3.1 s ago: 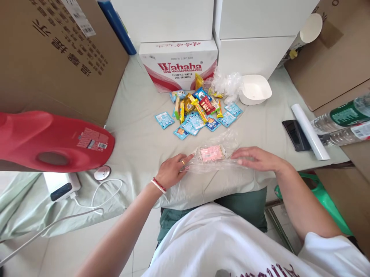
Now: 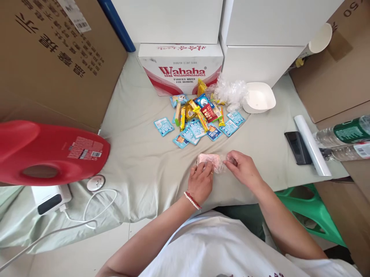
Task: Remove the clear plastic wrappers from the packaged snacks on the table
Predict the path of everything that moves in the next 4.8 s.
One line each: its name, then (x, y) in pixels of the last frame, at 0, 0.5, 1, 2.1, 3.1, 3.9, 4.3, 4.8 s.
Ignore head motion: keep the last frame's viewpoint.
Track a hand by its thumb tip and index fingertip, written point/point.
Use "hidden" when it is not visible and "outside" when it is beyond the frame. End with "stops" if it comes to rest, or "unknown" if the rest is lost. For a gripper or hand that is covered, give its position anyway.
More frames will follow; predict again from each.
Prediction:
pink snack packet: (209, 160) (200, 159) (276, 89) (254, 101) stops
clear plastic wrap sheet: (215, 162) (199, 159) (276, 88) hidden hidden hidden hidden hidden
clear plastic wrap sheet: hidden hidden hidden (220, 169) (209, 170) (208, 180) (207, 173) (206, 167)
left hand: (209, 173)/(216, 165) (173, 203)/(184, 190) (176, 206)/(183, 196) (221, 174)/(219, 165) (193, 157)/(194, 163) (191, 156)/(190, 159) (194, 164)/(192, 167) (185, 153)/(183, 158)
right hand: (224, 160)/(225, 163) (201, 167)/(199, 155) (282, 78)/(274, 84) (226, 168)/(228, 166) (224, 164)/(228, 165) (213, 171)/(212, 164) (225, 166)/(224, 159) (238, 138)/(228, 141)

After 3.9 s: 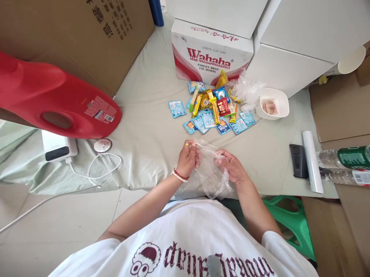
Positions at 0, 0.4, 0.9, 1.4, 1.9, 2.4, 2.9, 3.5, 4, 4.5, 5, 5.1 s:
clear plastic wrap sheet: (211, 168) (211, 162) (210, 156) (213, 152) (214, 153) (215, 157) (212, 161) stops
red and blue snack packets: (222, 102) (222, 102) (222, 102) (222, 102) (222, 102) (222, 102) (222, 102) (224, 101) (221, 102) (261, 147) (259, 154) (255, 155)
left hand: (200, 143)/(196, 146) (201, 150)/(196, 153) (192, 140)/(188, 144) (189, 136)/(184, 133) (195, 170)/(203, 166) (194, 157)/(197, 149) (198, 163)/(199, 146) stops
right hand: (217, 161)/(216, 155) (229, 159)/(228, 154) (247, 137)/(236, 138) (235, 151)/(239, 154) (237, 155)/(240, 158) (234, 157)/(237, 160) (248, 146)/(248, 149) (223, 104)/(224, 104) (218, 109)/(225, 108) (254, 150)/(261, 145) (257, 158)/(263, 151) (253, 159)/(259, 151)

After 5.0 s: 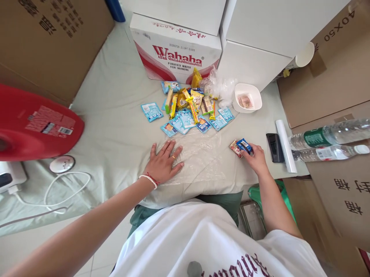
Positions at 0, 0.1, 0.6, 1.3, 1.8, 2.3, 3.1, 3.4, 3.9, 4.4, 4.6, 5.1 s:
clear plastic wrap sheet: (199, 160) (199, 160) (199, 160) (199, 160) (199, 160) (199, 160) (190, 152) (191, 151) (191, 152) (177, 155) (190, 155) (197, 151)
red and blue snack packets: (241, 147) (237, 148) (215, 148) (184, 158) (189, 153) (189, 155) (190, 154) (190, 154) (190, 154) (185, 155) (190, 152) (190, 148)
left hand: (182, 163)/(181, 148) (182, 164)/(182, 147) (185, 166)/(178, 144) (185, 166)/(179, 144) (185, 166)/(179, 144) (178, 164)/(178, 146) (168, 174)/(171, 167) (167, 148)/(164, 149) (172, 148)/(162, 141) (165, 148)/(165, 147) (183, 152)/(187, 150) (191, 159)/(196, 152)
right hand: (239, 151)/(244, 144) (237, 153)/(241, 144) (217, 154)/(214, 141) (186, 166)/(184, 151) (192, 158)/(188, 148) (190, 163)/(187, 147) (208, 159)/(205, 160) (208, 144)/(207, 146) (193, 139)/(191, 138) (191, 160)/(182, 157) (190, 162)/(185, 159) (208, 156)/(207, 155)

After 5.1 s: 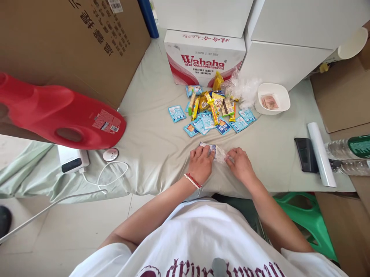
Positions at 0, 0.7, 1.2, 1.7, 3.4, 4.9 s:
clear plastic wrap sheet: (215, 152) (207, 142) (244, 114) (261, 101) hidden hidden
red and blue snack packets: (209, 148) (207, 142) (245, 115) (261, 101) stops
clear plastic wrap sheet: hidden hidden hidden hidden (248, 22) (201, 159)
left hand: (210, 159)/(214, 152) (182, 170)/(187, 166) (179, 173)/(184, 164) (178, 173)/(184, 165) (173, 175)/(176, 173) (175, 139)/(175, 143)
right hand: (226, 157)/(225, 156) (195, 158)/(196, 148) (252, 121)/(248, 114) (265, 99)/(262, 97) (267, 31)/(261, 30) (228, 146)/(229, 150)

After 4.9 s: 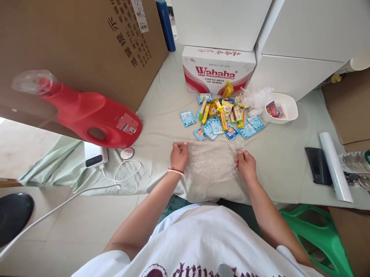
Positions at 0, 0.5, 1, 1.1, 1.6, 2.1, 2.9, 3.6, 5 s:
clear plastic wrap sheet: (212, 162) (216, 155) (209, 163) (211, 163) (213, 165) stops
yellow snack packet with dark stripe: (227, 108) (227, 108) (227, 108) (227, 108) (227, 108) (227, 105) (205, 162) stops
dark blue snack packet: (229, 101) (229, 101) (229, 101) (229, 101) (229, 101) (229, 101) (229, 101) (224, 98) (213, 155)
left hand: (186, 142)/(186, 146) (202, 153)/(195, 157) (186, 155)/(182, 153) (192, 157)/(191, 153) (203, 169)/(200, 151) (203, 168)/(200, 151) (201, 168)/(199, 151) (203, 169)/(200, 151) (204, 169)/(199, 150)
right hand: (237, 151)/(237, 156) (241, 144)/(238, 151) (234, 157)/(236, 158) (234, 157)/(235, 159) (261, 174)/(261, 177) (225, 109)/(230, 109) (210, 172)/(209, 165) (229, 100)/(229, 99) (215, 162)/(211, 149)

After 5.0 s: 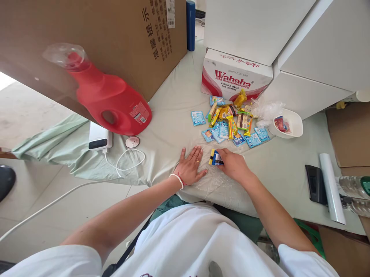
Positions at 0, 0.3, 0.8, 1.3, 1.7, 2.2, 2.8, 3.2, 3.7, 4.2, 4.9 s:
clear plastic wrap sheet: (217, 168) (217, 168) (217, 168) (217, 168) (218, 159) (217, 155) (215, 156) (215, 158) (229, 161) (232, 158) (233, 157)
dark blue snack packet: (217, 158) (216, 159) (213, 160) (218, 161) (218, 161) (218, 161) (214, 155) (218, 157) (219, 159) (222, 154) (220, 151)
left hand: (207, 170)/(204, 151) (207, 170)/(204, 151) (207, 170)/(204, 150) (181, 175)/(197, 167) (195, 159)/(192, 162) (189, 153)/(189, 143) (208, 162)/(211, 163) (197, 144)/(198, 136) (216, 155)/(216, 157) (217, 159)/(229, 152) (225, 156)/(224, 156)
right hand: (219, 165)/(217, 152) (217, 166)/(216, 156) (216, 167)/(214, 155) (230, 197)/(226, 191) (240, 170)/(234, 169) (221, 145)/(225, 138) (219, 166)/(210, 159) (215, 167)/(205, 164) (215, 164)/(210, 157) (219, 174)/(214, 162) (224, 171)/(217, 167)

